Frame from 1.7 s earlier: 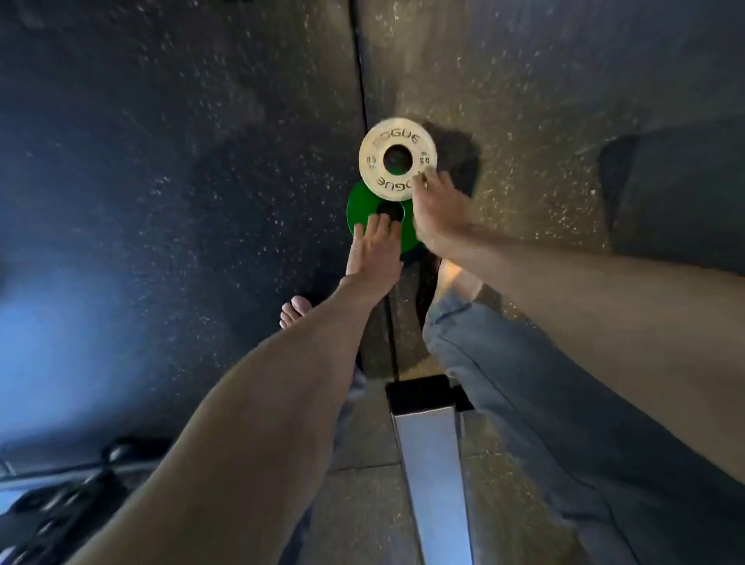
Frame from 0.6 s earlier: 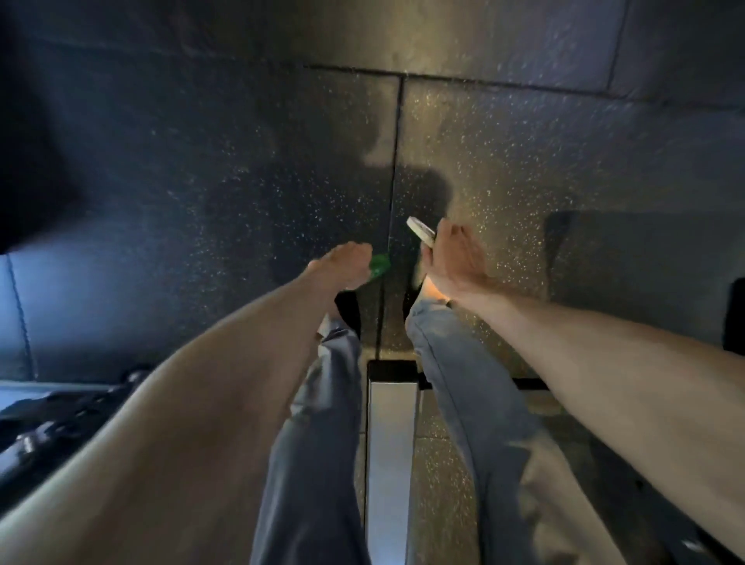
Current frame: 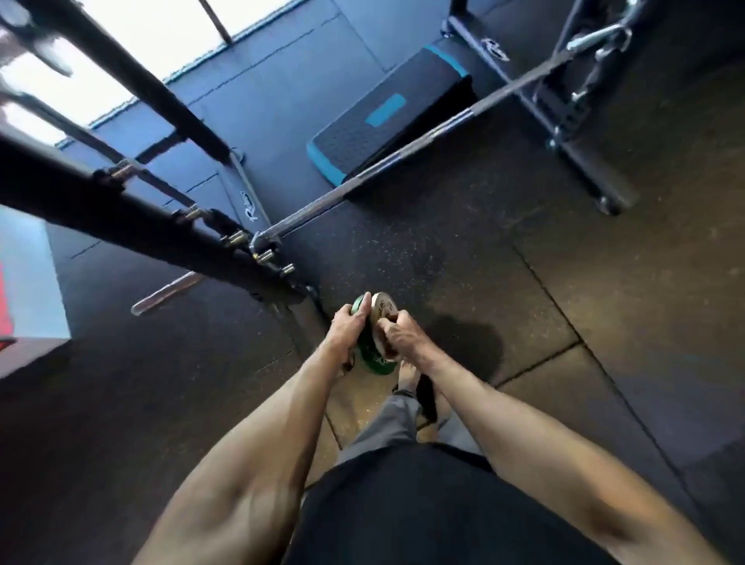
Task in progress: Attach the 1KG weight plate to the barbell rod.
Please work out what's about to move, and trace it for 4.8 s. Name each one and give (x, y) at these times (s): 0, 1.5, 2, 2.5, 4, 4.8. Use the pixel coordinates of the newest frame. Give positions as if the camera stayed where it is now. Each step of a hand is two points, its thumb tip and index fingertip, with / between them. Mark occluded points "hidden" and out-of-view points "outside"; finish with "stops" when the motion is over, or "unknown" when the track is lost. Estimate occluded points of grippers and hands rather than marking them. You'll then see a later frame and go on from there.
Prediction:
small white Rogue plate: (384, 325) outside outside outside outside (13, 41)
small green Rogue plate: (371, 338) outside outside outside outside (8, 31)
left hand: (373, 293)/(367, 313) outside outside outside outside outside
right hand: (377, 324)/(379, 330) outside outside outside outside (16, 65)/(27, 74)

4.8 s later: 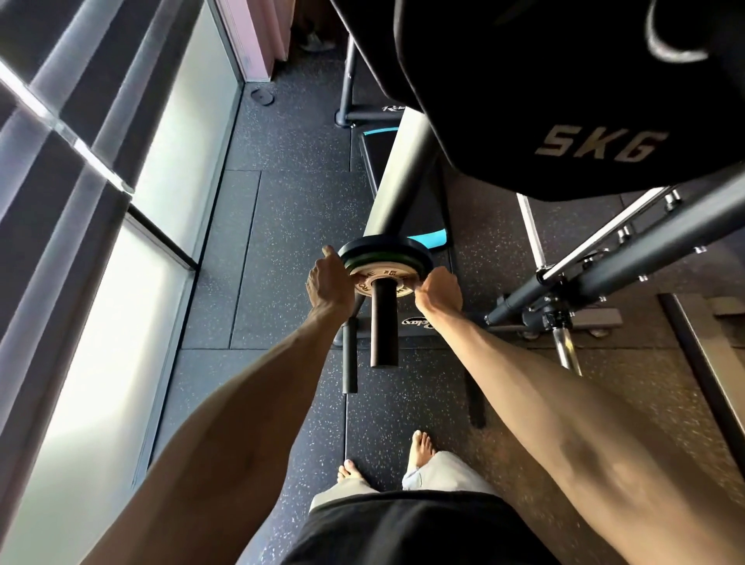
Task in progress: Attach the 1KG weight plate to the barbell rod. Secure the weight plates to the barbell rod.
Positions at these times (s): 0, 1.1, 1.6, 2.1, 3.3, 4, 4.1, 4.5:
black 5 kg Hammer Strength plate: (582, 64) (582, 64) (582, 64) (498, 5) outside outside stops
left hand: (355, 275)/(333, 262) (362, 185)/(354, 193) unknown
right hand: (418, 288)/(430, 287) (433, 228)/(435, 238) (719, 54)/(627, 201) unknown

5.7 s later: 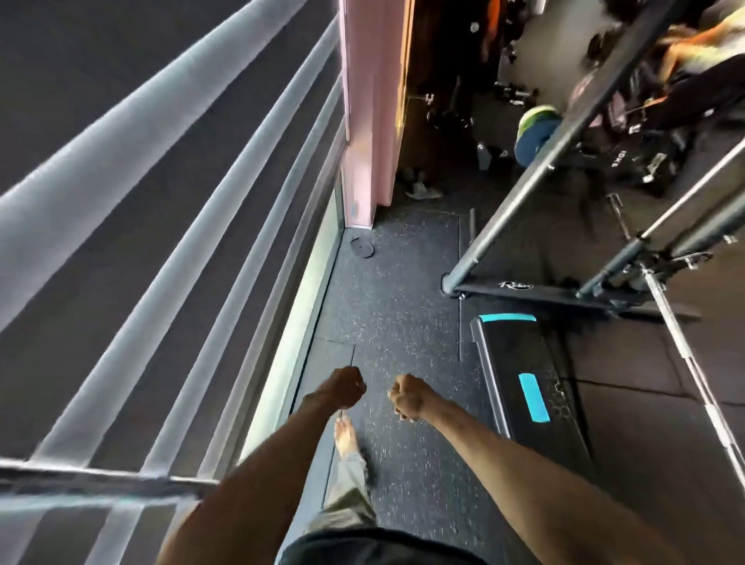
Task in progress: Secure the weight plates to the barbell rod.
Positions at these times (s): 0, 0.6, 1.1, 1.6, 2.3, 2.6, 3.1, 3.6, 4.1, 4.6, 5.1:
small white Rogue plate: (537, 115) (537, 115) (537, 115) (537, 115) (537, 115) (537, 115) (542, 116) (549, 125) (549, 127) (552, 119) (555, 110)
small green Rogue plate: (539, 124) (539, 124) (539, 124) (539, 124) (539, 124) (539, 124) (539, 124) (550, 128) (550, 130) (565, 83) (565, 83)
left hand: (361, 383)/(359, 387) (382, 213)/(380, 219) (425, 136)/(422, 142) (472, 100)/(467, 105) (551, 107)/(546, 114) (557, 119)/(553, 122) (550, 114)/(543, 119) (553, 118)/(548, 118) (558, 122)/(550, 124) (602, 74)/(595, 74) outside
right hand: (397, 395)/(395, 402) (404, 222)/(404, 224) (438, 149)/(438, 142) (482, 110)/(478, 116) (536, 111)/(530, 114) (536, 117)/(533, 118) (535, 110)/(527, 124) (539, 126)/(532, 140) (538, 129)/(530, 142) (584, 79)/(579, 86) outside

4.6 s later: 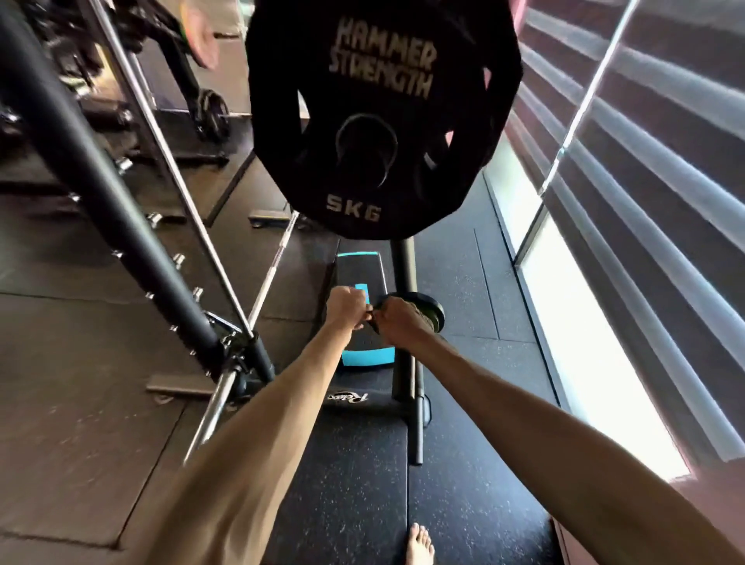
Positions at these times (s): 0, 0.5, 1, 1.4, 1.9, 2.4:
black 5 kg Hammer Strength plate: (370, 126) (370, 126) (374, 142) (371, 146) (373, 137) (379, 121)
left hand: (360, 295)/(370, 299) (212, 73)/(225, 88) (280, 21)/(287, 22) (279, 46)/(279, 31) (269, 46)/(274, 49) (288, 32)/(288, 37)
right hand: (376, 316)/(379, 321) (269, 156)/(285, 178) (483, 22)/(489, 20) (468, 7)/(463, 47) outside/(466, 30) (463, 2)/(466, 25)

